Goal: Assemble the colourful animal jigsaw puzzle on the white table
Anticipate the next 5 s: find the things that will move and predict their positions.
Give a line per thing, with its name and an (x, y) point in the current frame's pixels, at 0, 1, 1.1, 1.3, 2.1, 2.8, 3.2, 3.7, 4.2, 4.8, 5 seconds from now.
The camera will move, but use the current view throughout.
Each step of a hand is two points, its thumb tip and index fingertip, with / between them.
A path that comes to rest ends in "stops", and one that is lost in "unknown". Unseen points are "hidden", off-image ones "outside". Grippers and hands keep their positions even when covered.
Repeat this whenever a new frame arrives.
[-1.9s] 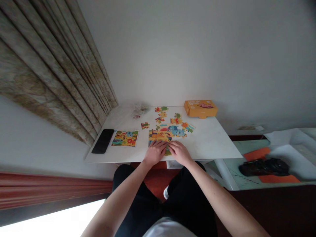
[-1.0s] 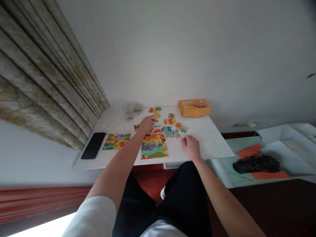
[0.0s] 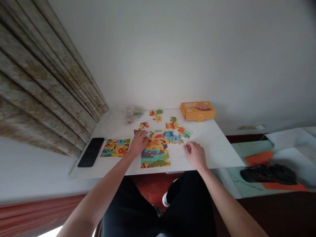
teal and white puzzle piece: (188, 133) (191, 129) (193, 129) (196, 128) hidden hidden hidden hidden (196, 131) stops
green and brown tree puzzle piece: (137, 132) (137, 132) (137, 132) (137, 132) (137, 132) hidden hidden (145, 129) (172, 143) (180, 138) (177, 134)
left hand: (147, 137)/(148, 132) (151, 155)/(153, 147) (151, 155)/(153, 148) (149, 156)/(152, 148) (170, 154)/(172, 145) (143, 135)/(145, 127) unknown
right hand: (186, 145)/(187, 147) (191, 131)/(189, 127) (193, 130)/(191, 127) (197, 131)/(194, 125) (184, 131)/(184, 128) (187, 132)/(185, 129) (187, 131)/(186, 130) (187, 131)/(186, 129) (179, 141)/(179, 137) (182, 135)/(183, 131) (176, 132)/(177, 128)

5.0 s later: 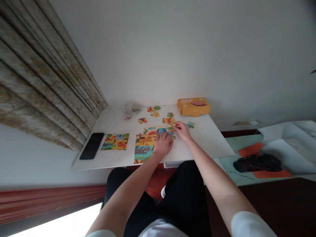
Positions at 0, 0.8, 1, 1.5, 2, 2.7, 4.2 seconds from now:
green and brown tree puzzle piece: (173, 128) (179, 132) (178, 134) (177, 134) (176, 134) (175, 135) hidden
left hand: (172, 141)/(172, 135) (172, 141)/(172, 136) (172, 140)/(171, 135) (172, 141)/(174, 136) (172, 141)/(174, 136) (172, 141)/(174, 136) (154, 146)/(154, 139)
right hand: (172, 126)/(173, 123) (182, 131)/(182, 128) (180, 133)/(179, 130) (180, 135)/(178, 132) (179, 135)/(176, 133) (179, 135)/(176, 133) (164, 123)/(166, 116)

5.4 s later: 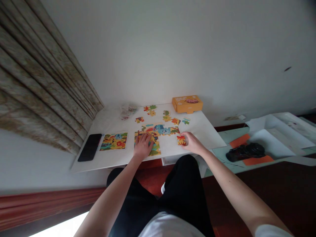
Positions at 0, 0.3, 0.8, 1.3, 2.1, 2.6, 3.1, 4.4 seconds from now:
yellow and red striped puzzle piece: (182, 140) (179, 140) (173, 142) (186, 130) (187, 124) stops
red and orange lion puzzle piece: (147, 109) (147, 109) (147, 109) (147, 109) (147, 109) (147, 108) (143, 108) (167, 145)
left hand: (152, 141)/(152, 135) (152, 142)/(152, 135) (152, 142)/(151, 136) (150, 140)/(151, 136) (139, 121)/(139, 117) (149, 109)/(145, 107) (144, 108)/(144, 107) (168, 145)/(167, 145)
right hand: (182, 145)/(180, 136) (180, 145)/(178, 137) (174, 146)/(172, 141) (184, 133)/(187, 129) (185, 126)/(187, 123) (184, 125)/(187, 122) (183, 125)/(187, 122) (170, 147)/(167, 141)

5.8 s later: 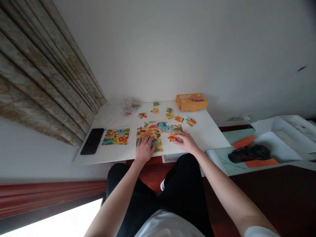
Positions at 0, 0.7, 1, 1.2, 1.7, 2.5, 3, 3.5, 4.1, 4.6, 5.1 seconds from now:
left hand: (154, 144)/(154, 138) (154, 143)/(154, 138) (154, 143)/(154, 138) (154, 143)/(154, 138) (154, 143)/(155, 138) (170, 142)/(173, 137) (170, 141)/(172, 137) (169, 140)/(172, 137) (153, 144)/(152, 137) (152, 145)/(152, 138) (149, 140)/(149, 134)
right hand: (174, 141)/(173, 138) (173, 140)/(172, 136) (174, 140)/(172, 137) (174, 140)/(172, 137) (174, 140)/(172, 136) (173, 139)/(171, 136) (174, 140)/(173, 136) (175, 139)/(174, 139) (177, 136)/(176, 136) (188, 126)/(187, 126) (187, 124)/(190, 121)

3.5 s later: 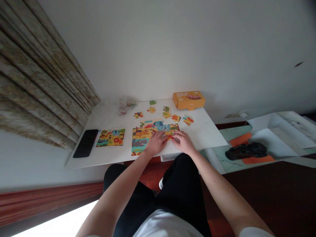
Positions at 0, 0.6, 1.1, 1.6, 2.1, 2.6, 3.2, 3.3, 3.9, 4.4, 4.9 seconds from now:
yellow puzzle piece: (152, 109) (152, 109) (152, 109) (152, 109) (152, 109) (152, 109) (153, 110) (154, 110) (158, 130) (162, 139) (162, 135)
left hand: (166, 140)/(169, 136) (149, 145)/(148, 137) (149, 145)/(149, 138) (146, 140)/(145, 134) (137, 117)/(139, 113) (138, 114)/(138, 113) (155, 113)/(152, 106) (155, 112)/(153, 107) (156, 132)/(153, 133) (160, 141)/(156, 142) (154, 138)/(155, 134)
right hand: (172, 139)/(171, 138) (174, 135)/(173, 135) (185, 125)/(184, 125) (184, 123)/(187, 120) (184, 121)/(187, 120) (184, 122)/(187, 119) (183, 121)/(187, 119) (183, 121)/(187, 120) (184, 122)/(186, 121) (163, 146)/(162, 139) (165, 140)/(164, 137)

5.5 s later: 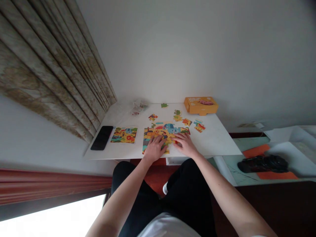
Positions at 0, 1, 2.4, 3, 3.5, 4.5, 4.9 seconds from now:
yellow and red striped puzzle piece: (200, 128) (200, 128) (200, 128) (200, 128) (200, 128) (192, 130) (185, 136)
orange puzzle piece: (187, 122) (187, 122) (190, 122) (191, 137) (200, 136) (200, 137) hidden
left hand: (166, 146)/(167, 140) (169, 146)/(170, 137) (167, 145)/(170, 140) (181, 147)/(182, 141) (182, 147)/(183, 141) (177, 143)/(179, 137) (177, 143)/(178, 136)
right hand: (174, 143)/(170, 139) (182, 136)/(179, 134) (189, 120)/(191, 118) (194, 135)/(193, 136) (202, 132)/(201, 133) (192, 127)/(193, 123) (184, 133)/(182, 131)

